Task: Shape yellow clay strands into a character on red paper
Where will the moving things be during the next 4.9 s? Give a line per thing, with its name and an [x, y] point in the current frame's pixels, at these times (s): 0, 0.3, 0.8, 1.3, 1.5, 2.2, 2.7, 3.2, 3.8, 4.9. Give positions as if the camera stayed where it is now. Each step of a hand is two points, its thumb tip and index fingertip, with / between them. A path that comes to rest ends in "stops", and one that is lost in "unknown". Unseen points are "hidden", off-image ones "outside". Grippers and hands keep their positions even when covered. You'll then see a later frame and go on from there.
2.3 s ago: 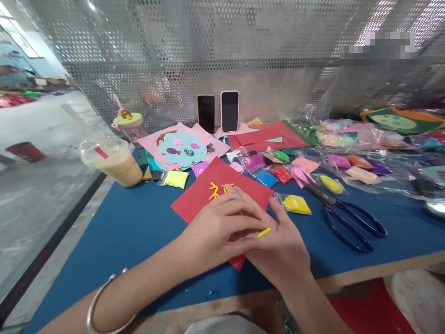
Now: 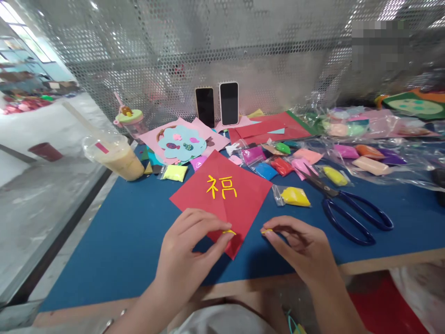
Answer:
thin yellow clay strand: [230, 232] [254, 248] [260, 251] hidden hidden hidden [256, 238] [258, 239] [260, 246] [255, 238]
small yellow clay scrap: [264, 230] [259, 246] [286, 223] [290, 219] [291, 218] [293, 215] stops
left hand: [228, 229]/[231, 230] [246, 245]/[252, 249] [259, 250]/[261, 250] [259, 240]/[281, 237] [258, 243]/[282, 237] [227, 250]/[238, 230] [212, 244]/[221, 228] [210, 246]/[219, 231] [210, 246]/[220, 233] [211, 249]/[222, 234]
right hand: [265, 230]/[264, 230] [254, 250]/[250, 247] [286, 231]/[283, 225] [301, 226]/[280, 217] [303, 232]/[286, 220] [278, 258]/[255, 233] [264, 265]/[252, 232] [267, 269]/[256, 236] [268, 288]/[259, 248] [257, 264]/[252, 228]

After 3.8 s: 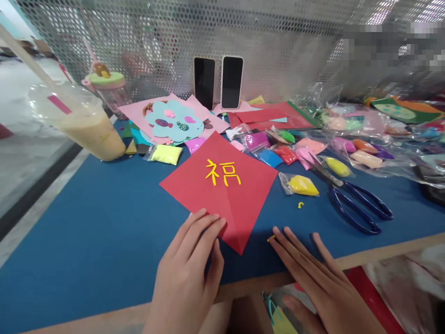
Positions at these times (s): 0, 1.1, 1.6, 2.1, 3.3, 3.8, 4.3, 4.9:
thin yellow clay strand: [270, 238] [263, 229] [270, 227] [266, 227] [236, 173] [234, 176] stops
left hand: [214, 241]/[227, 224] [216, 243]/[228, 225] [218, 243]/[231, 228] [240, 241]/[252, 232] [233, 175]/[233, 175] [234, 178]/[231, 177] [224, 174]/[226, 174] [227, 178]/[228, 179]
right hand: [281, 286]/[272, 241] [265, 258]/[260, 218] [288, 238]/[278, 210] [276, 221]/[268, 225] [245, 176]/[243, 175] [242, 176]/[241, 178] [239, 177]/[237, 179] [242, 178]/[239, 181]

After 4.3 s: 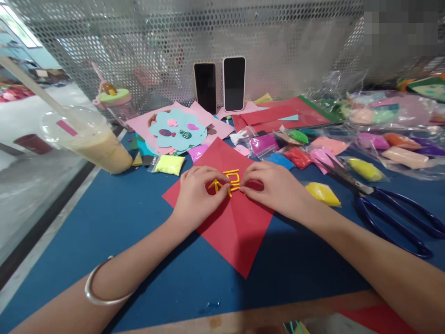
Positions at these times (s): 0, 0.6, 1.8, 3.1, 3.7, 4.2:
left hand: [227, 185]/[229, 184] [230, 188]/[232, 188] [234, 189]/[242, 186] [228, 192]/[238, 194] [225, 192]/[238, 189] [225, 192]/[232, 190]
right hand: [243, 186]/[241, 189] [247, 187]/[244, 191] [255, 187]/[247, 190] [254, 192]/[241, 189] stops

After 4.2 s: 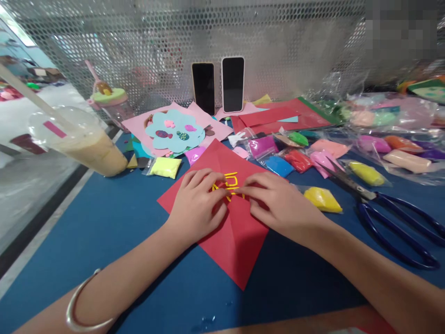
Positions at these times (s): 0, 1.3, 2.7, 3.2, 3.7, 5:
short yellow clay strand: hidden [257, 199] hidden [278, 255] [272, 262] [254, 236]
left hand: [223, 198]/[230, 195] [228, 205]/[240, 201] [294, 305]/[271, 256] [299, 311]/[279, 252] [267, 266]/[272, 255] [259, 239]/[258, 236]
right hand: [252, 199]/[237, 193] [260, 203]/[258, 196] [293, 171]/[283, 168] [294, 174]/[283, 172] [299, 216]/[287, 217] [265, 235]/[264, 241]

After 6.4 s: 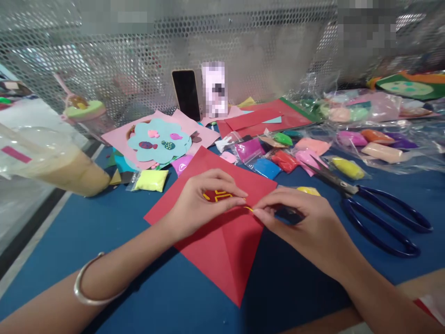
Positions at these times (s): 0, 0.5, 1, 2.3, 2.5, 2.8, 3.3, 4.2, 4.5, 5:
short yellow clay strand: [250, 210] [267, 203] hidden hidden hidden hidden hidden [304, 263] [282, 250] hidden
left hand: [245, 202]/[248, 198] [267, 207]/[272, 204] [291, 309]/[331, 260] outside/[329, 289] outside/[325, 279] [279, 333]/[314, 256] [285, 320]/[314, 253] [302, 326]/[313, 266] [264, 283]/[287, 249] [231, 228]/[240, 227]
right hand: [258, 211]/[257, 217] [267, 202]/[271, 206] [339, 165]/[290, 148] [346, 193]/[305, 162] [319, 191]/[282, 168] [313, 194]/[277, 172] [318, 196]/[283, 171] [311, 199]/[274, 178] [299, 197]/[262, 178] [287, 191]/[269, 183]

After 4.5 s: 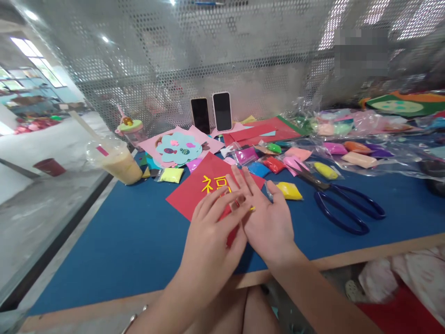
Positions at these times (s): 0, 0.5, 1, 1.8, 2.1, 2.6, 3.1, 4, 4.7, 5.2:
short yellow clay strand: [252, 209] hidden hidden [228, 189] [226, 187] [227, 186] [227, 188] [226, 190] [223, 189] [222, 190]
left hand: [237, 222]/[253, 206] [221, 194]/[227, 195] [222, 185]/[229, 189] [226, 190]/[229, 191] [226, 188]/[229, 189] [226, 187]/[229, 187] [228, 191]/[231, 186] [224, 190]/[228, 189] [218, 178]/[222, 177] [214, 180]/[222, 182]
right hand: [266, 180]/[244, 168] [260, 177]/[248, 171] [243, 178]/[238, 179] [236, 189]/[233, 192] [240, 185]/[235, 189] [234, 189]/[234, 191] [232, 189]/[233, 194] [231, 192]/[231, 192] [229, 192]/[230, 194] [227, 193]/[230, 197]

